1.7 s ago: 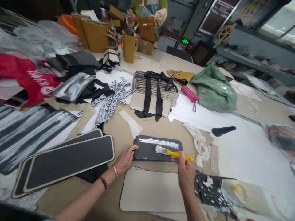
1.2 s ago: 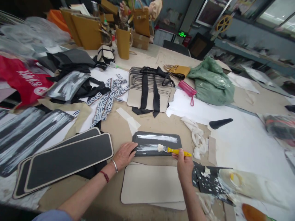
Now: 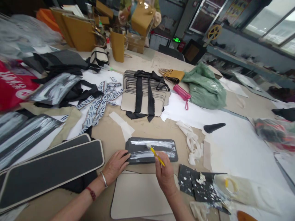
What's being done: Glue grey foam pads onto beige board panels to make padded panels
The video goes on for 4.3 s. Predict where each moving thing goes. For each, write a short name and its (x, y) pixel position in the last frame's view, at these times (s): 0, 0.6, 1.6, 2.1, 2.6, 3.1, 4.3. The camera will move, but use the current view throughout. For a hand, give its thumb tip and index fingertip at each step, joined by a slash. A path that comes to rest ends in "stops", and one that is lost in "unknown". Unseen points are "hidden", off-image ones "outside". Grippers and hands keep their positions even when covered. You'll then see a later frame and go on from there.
yellow-handled glue brush: (156, 155) (141, 147) (194, 162) (186, 164) (163, 162) (132, 166) (184, 160)
right hand: (158, 161)/(155, 155) (148, 145)/(147, 146) (199, 161)/(196, 163) (186, 168)/(186, 163) (164, 167)/(162, 160) (137, 172)/(131, 165) (181, 162)/(178, 158)

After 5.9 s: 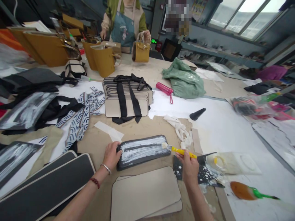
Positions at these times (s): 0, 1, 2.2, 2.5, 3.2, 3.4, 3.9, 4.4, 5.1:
yellow-handled glue brush: (179, 151) hidden (222, 170) stops
grey foam pad: (143, 152) (146, 157) (158, 182) outside (149, 208) (148, 201) (149, 194) (147, 192) (146, 192)
left hand: (120, 150)/(121, 145) (127, 152)/(125, 147) outside/(125, 196) outside outside outside outside/(117, 218) outside/(116, 216) outside/(116, 214)

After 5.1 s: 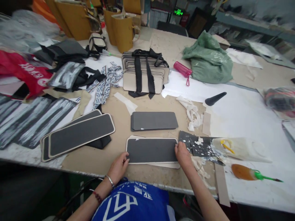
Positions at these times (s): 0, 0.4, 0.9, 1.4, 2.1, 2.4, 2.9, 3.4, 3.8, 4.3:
left hand: (127, 160)/(129, 157) (127, 160)/(129, 156) (126, 160)/(129, 157) (125, 160)/(133, 155) (126, 160)/(134, 154) (132, 160)/(134, 155) (133, 160)/(135, 154) (127, 152)/(126, 146) (128, 148)/(128, 147) (133, 149)/(131, 150)
right hand: (177, 146)/(177, 147) (176, 146)/(177, 147) (176, 146)/(177, 147) (177, 147)/(177, 148) (177, 146)/(179, 146) (157, 148)/(160, 138) (163, 147)/(168, 137) (182, 153)/(180, 152) stops

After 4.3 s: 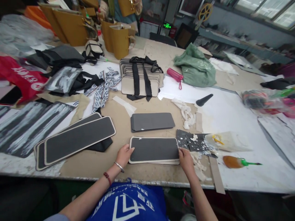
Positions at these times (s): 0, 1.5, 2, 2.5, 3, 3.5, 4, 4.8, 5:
grey foam pad: (154, 150) (151, 151) (151, 151) (146, 150) (143, 149) (144, 149) (143, 148) (143, 147) (137, 144)
beige board panel: (154, 150) (151, 151) (151, 151) (146, 150) (143, 149) (144, 149) (143, 148) (143, 147) (137, 144)
left hand: (136, 148)/(134, 149) (129, 149)/(129, 150) (129, 149)/(127, 151) (126, 149)/(124, 151) (124, 148)/(122, 148) (123, 148)/(122, 148) (123, 147)/(121, 148) (117, 146)/(116, 147) (108, 146)/(107, 147)
right hand: (180, 151)/(178, 149) (135, 138)/(141, 138) (138, 138)/(140, 140) (173, 146)/(175, 153) (174, 151)/(172, 153) (170, 148)/(169, 152) (167, 147)/(166, 151) unknown

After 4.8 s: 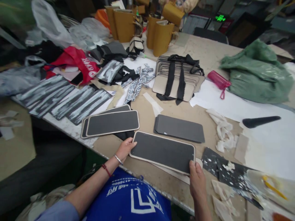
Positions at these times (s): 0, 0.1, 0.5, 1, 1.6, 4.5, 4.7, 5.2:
yellow-handled glue brush: (275, 190) (275, 190) (275, 190) (275, 190) (275, 190) outside (219, 178) (171, 152)
grey foam pad: (163, 153) (158, 147) (129, 131) (117, 124) stops
beige board panel: (163, 153) (158, 147) (129, 131) (117, 124) stops
beige board panel: (177, 174) (177, 174) (177, 174) (177, 174) (172, 160) (178, 163) stops
left hand: (139, 143)/(137, 143) (131, 139)/(130, 139) (99, 130)/(98, 132) (91, 125)/(88, 120) (151, 146)/(153, 138) (152, 163)/(154, 154) stops

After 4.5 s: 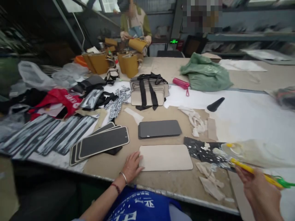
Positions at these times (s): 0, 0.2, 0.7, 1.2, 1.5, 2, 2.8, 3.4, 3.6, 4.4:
yellow-handled glue brush: (251, 170) (191, 155) (153, 149) (200, 152) (169, 160) (193, 166) (155, 165) (154, 155) (153, 151) (190, 162)
right hand: (251, 165)/(252, 167) (195, 154)/(192, 155) (158, 146)/(157, 149) (203, 151)/(202, 154) (173, 159)/(171, 161) (196, 166)/(195, 169) (159, 167)/(157, 164) (156, 157)/(154, 154) (156, 152)/(154, 150) (193, 165)/(192, 162)

